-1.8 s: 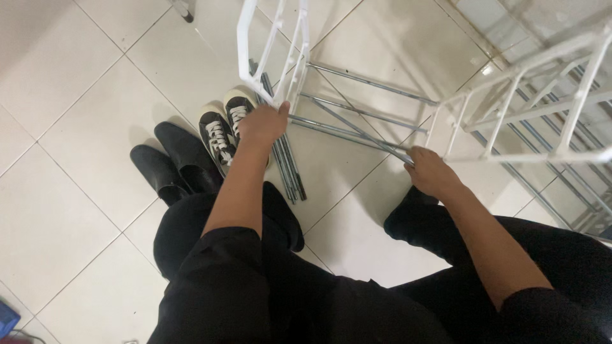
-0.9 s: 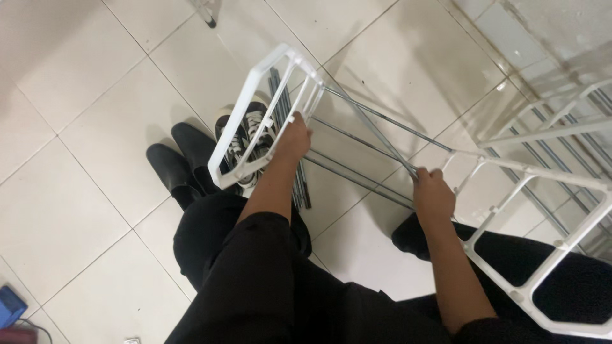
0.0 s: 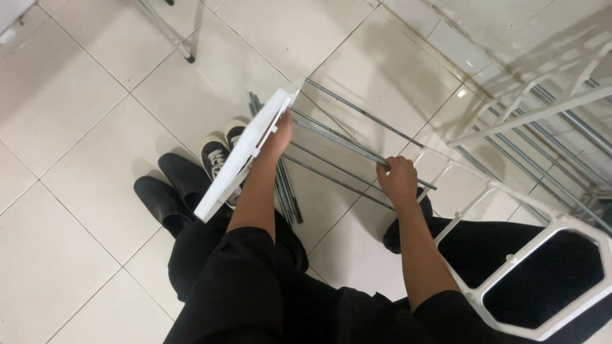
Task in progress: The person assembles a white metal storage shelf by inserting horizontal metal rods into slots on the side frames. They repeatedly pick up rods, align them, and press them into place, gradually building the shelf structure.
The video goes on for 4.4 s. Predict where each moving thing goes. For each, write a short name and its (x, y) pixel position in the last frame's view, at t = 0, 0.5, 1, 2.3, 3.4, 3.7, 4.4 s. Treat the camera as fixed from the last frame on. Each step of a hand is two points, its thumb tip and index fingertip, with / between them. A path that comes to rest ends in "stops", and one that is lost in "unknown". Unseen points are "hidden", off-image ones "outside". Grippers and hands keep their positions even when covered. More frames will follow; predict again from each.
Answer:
white shelf frame with metal rods: (354, 143) (362, 155) (352, 150) (351, 158) (358, 170) stops
gray metal rod: (361, 153) (372, 155) (362, 163) (346, 189) (349, 180) (353, 179) (355, 171)
left hand: (288, 112)/(283, 107) (305, 115)/(293, 112) (296, 114)/(288, 113) (286, 123)/(284, 128) (290, 135)/(279, 134) (289, 135)/(279, 131) (283, 132)/(281, 136)
right hand: (379, 164)/(386, 170) (385, 169)/(390, 174) (344, 159)/(350, 150) (299, 147)/(305, 148) (299, 149)/(307, 145) (295, 145)/(299, 147) (300, 151)/(301, 146)

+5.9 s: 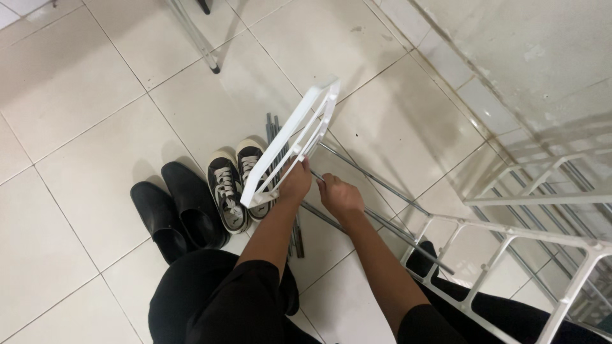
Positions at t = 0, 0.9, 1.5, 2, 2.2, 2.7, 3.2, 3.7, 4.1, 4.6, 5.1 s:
white shelf frame with metal rods: (373, 212) (371, 205) (376, 204) (384, 212) (388, 201) (387, 198) (382, 195) (385, 201) (369, 192) (360, 221) (357, 222)
gray metal rod: (378, 219) (378, 211) (382, 222) (397, 218) (392, 219) (396, 213) (380, 217) (385, 212) (376, 204) stops
left hand: (306, 158)/(301, 162) (303, 159)/(301, 164) (317, 155)/(312, 152) (333, 152)/(331, 151) (326, 150)/(326, 143) (325, 157)/(322, 157) (319, 151)/(319, 155) (321, 152)/(321, 159) (309, 153)/(309, 148) (310, 158)/(313, 152) (308, 153)/(311, 149)
right hand: (319, 182)/(327, 183) (318, 178)/(323, 179) (327, 179)/(335, 169) (339, 164)/(333, 165) (341, 171)/(346, 166) (339, 158)/(341, 171) (334, 168)/(338, 168) (337, 159)/(338, 173) (351, 189)/(359, 188) (357, 182)/(365, 198) (370, 202)/(383, 210)

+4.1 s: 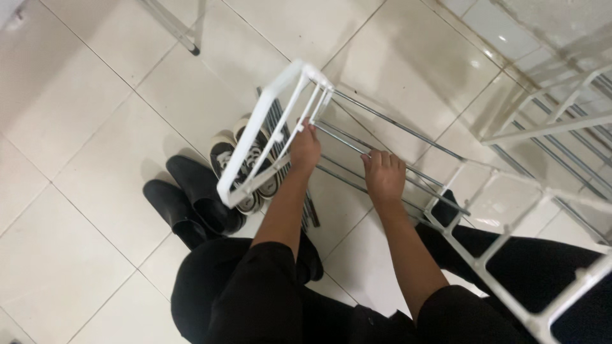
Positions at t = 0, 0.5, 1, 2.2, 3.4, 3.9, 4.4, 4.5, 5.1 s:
white shelf frame with metal rods: (382, 155) (377, 187) (374, 188) (369, 173) (339, 162) (308, 177) (307, 177) (308, 175) (321, 178)
gray metal rod: (390, 167) (394, 162) (389, 163) (372, 144) (318, 168) (282, 180) (281, 179) (283, 177) (316, 176)
left hand: (312, 125)/(311, 120) (314, 131)/(316, 124) (311, 125)/(313, 120) (326, 136)/(292, 118) (396, 167)/(393, 157) (375, 166)/(365, 169) (372, 165)/(364, 166) (371, 162)/(366, 163) (390, 176)/(378, 162)
right hand: (361, 156)/(370, 154) (368, 147)/(379, 162) (384, 166)/(399, 172) (457, 150)/(472, 157) (414, 142)/(410, 142) (387, 151)/(379, 159) (384, 151)/(380, 158) (385, 151)/(382, 156) (408, 158)/(409, 165)

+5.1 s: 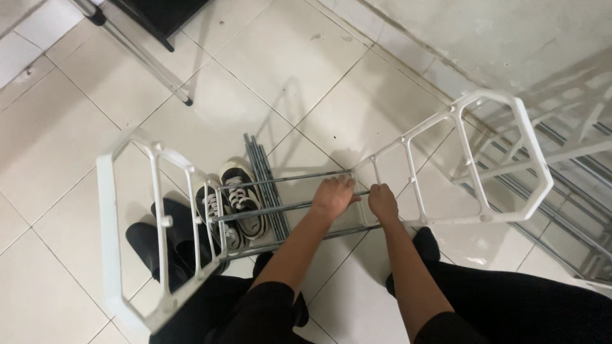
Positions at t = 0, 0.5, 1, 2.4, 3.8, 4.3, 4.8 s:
white shelf frame with metal rods: (296, 208) (337, 198) (344, 189) (345, 184) (343, 182) (344, 180) (353, 168)
gray metal rod: (292, 206) (339, 190) (343, 184) (347, 179) (343, 171) (343, 166) (357, 157)
left hand: (358, 203)/(346, 190) (318, 173)/(313, 170) (285, 162)/(263, 151) (307, 171)/(262, 163) (304, 165)/(260, 165) (301, 159)/(268, 156) (306, 180)/(305, 171)
right hand: (375, 187)/(378, 194) (416, 192)/(414, 195) (421, 184)/(418, 190) (395, 175)/(426, 185) (380, 177)/(406, 178) (386, 174)/(411, 178) (400, 173)/(425, 178)

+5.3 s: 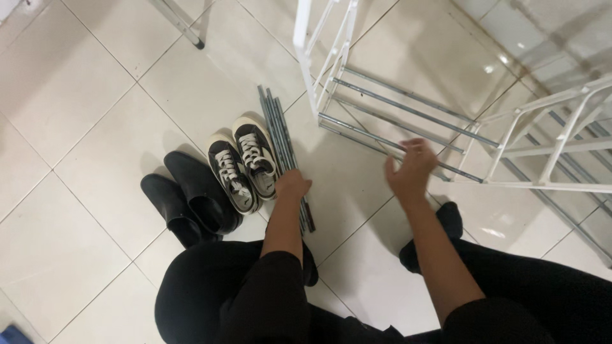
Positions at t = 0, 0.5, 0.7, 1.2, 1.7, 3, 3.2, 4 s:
white shelf frame with metal rods: (400, 124) (400, 124) (400, 124) (400, 124) (400, 124) (405, 134) (413, 140) (383, 144)
gray metal rod: hidden hidden (297, 155) (304, 148) (341, 164) (367, 130) (362, 134) (390, 114)
left hand: (309, 183)/(295, 181) (305, 179)/(302, 181) (307, 180)/(303, 179) (317, 167)/(312, 175) (343, 164)/(337, 173) (333, 112)/(316, 80) (328, 115)/(323, 100) (316, 145)/(298, 156)
right hand: (392, 157)/(404, 145) (354, 185)/(355, 173) (354, 185)/(356, 174) (347, 191)/(353, 178) (367, 175)/(365, 174) (427, 179)/(427, 175) (415, 172)/(415, 164) (410, 145)/(418, 145)

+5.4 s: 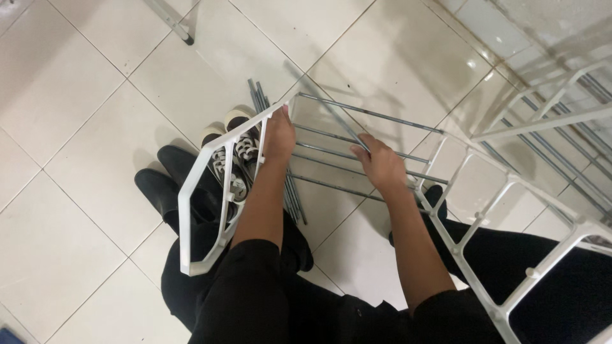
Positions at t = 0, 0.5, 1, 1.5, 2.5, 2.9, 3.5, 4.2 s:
gray metal rod: (346, 128) (374, 135) (384, 137) (382, 134) (390, 136) (382, 128) stops
left hand: (285, 107)/(281, 107) (289, 113)/(283, 101) (289, 107)/(285, 96) (289, 110)/(285, 94) (293, 102)/(288, 92) stops
right hand: (357, 151)/(364, 141) (378, 141)/(377, 134) (371, 132)/(385, 142) (370, 131)/(385, 138) (324, 115)/(333, 116) (325, 113)/(330, 112) stops

